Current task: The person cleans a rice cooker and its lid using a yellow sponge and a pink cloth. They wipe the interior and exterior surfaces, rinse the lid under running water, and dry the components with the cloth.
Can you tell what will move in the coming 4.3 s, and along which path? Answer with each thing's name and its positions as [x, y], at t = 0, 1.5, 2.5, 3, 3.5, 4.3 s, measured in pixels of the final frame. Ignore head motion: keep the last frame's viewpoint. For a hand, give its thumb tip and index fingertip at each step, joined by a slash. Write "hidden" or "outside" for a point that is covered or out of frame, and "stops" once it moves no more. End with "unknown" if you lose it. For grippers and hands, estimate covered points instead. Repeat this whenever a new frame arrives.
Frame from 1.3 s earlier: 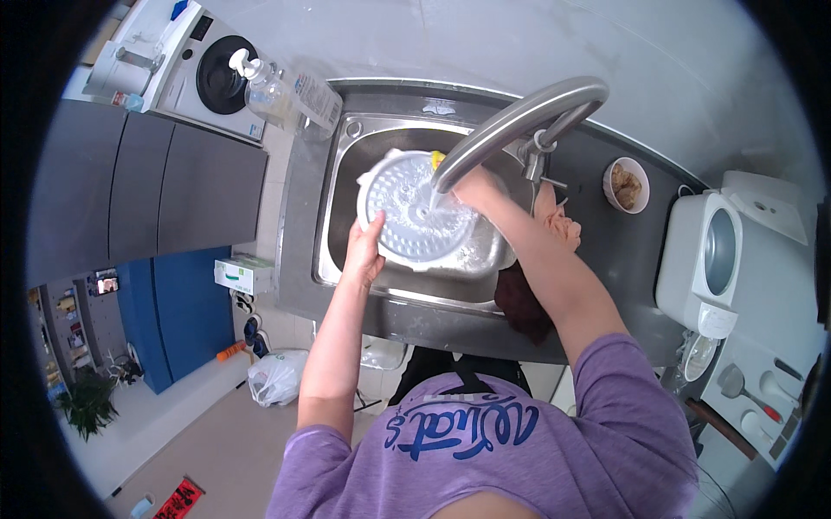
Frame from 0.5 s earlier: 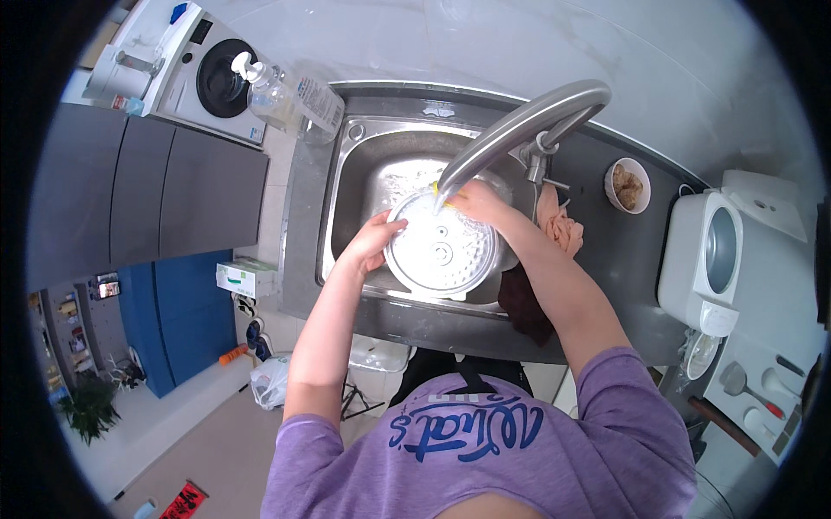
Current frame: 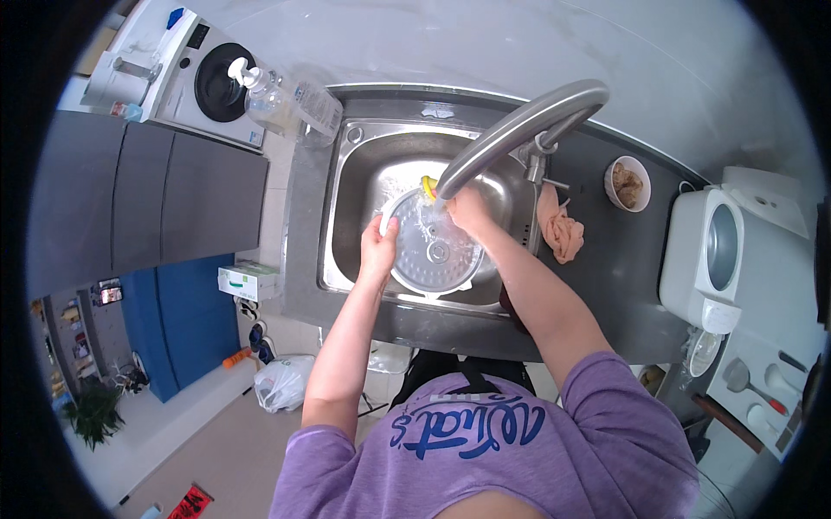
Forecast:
round metal rice cooker lid: [435, 243] [457, 213] [442, 230] [457, 238] [444, 237] [434, 241]
yellow sponge: [428, 189] [396, 214] [473, 203] [438, 208] [442, 202] [446, 214]
left hand: [396, 218]/[397, 214] [422, 241]/[426, 220] [399, 227]/[405, 221] [405, 204]/[416, 211] [396, 207]/[404, 216] [401, 213]/[400, 224]
right hand: [437, 192]/[442, 188] [405, 221]/[399, 196] [473, 211]/[477, 182] [431, 208]/[447, 164] [416, 199]/[441, 180] [433, 192]/[433, 188]

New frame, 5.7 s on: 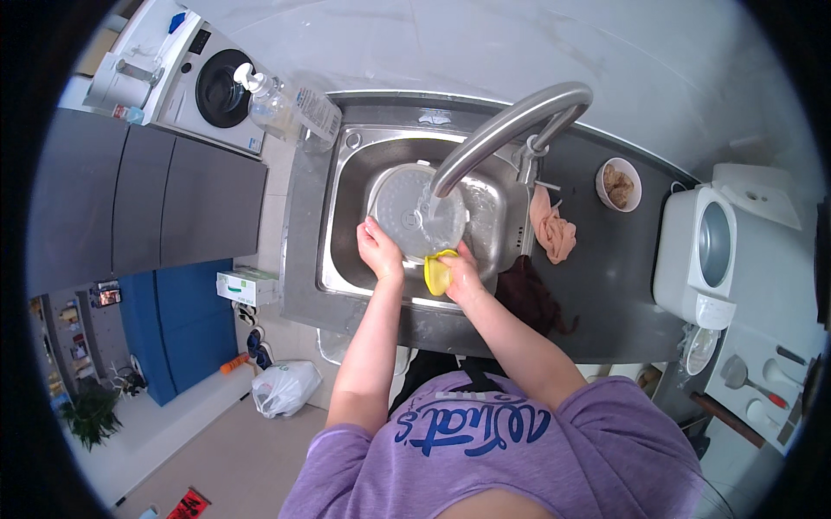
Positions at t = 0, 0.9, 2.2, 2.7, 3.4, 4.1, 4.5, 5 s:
round metal rice cooker lid: [419, 211] [441, 225] [417, 205] [434, 238] [427, 224] [403, 220] [413, 219] [441, 242]
yellow sponge: [438, 271] [440, 202] [494, 240] stops
pink cloth: [552, 228] [552, 228] [552, 228] [552, 228] [552, 228] [538, 237] [517, 242] [444, 238]
left hand: [370, 218]/[376, 224] [408, 237]/[412, 223] [383, 220]/[390, 216] [417, 209]/[421, 205] [385, 227]/[393, 224] [384, 243]/[384, 232] [386, 240]/[386, 228] [400, 223]/[400, 230]
right hand: [438, 255]/[447, 233] [439, 180]/[446, 169] [462, 215]/[466, 205] [446, 254]/[445, 238] [548, 179]/[548, 173] [546, 233]/[549, 227] [539, 223]/[534, 223] [444, 254]/[444, 213]

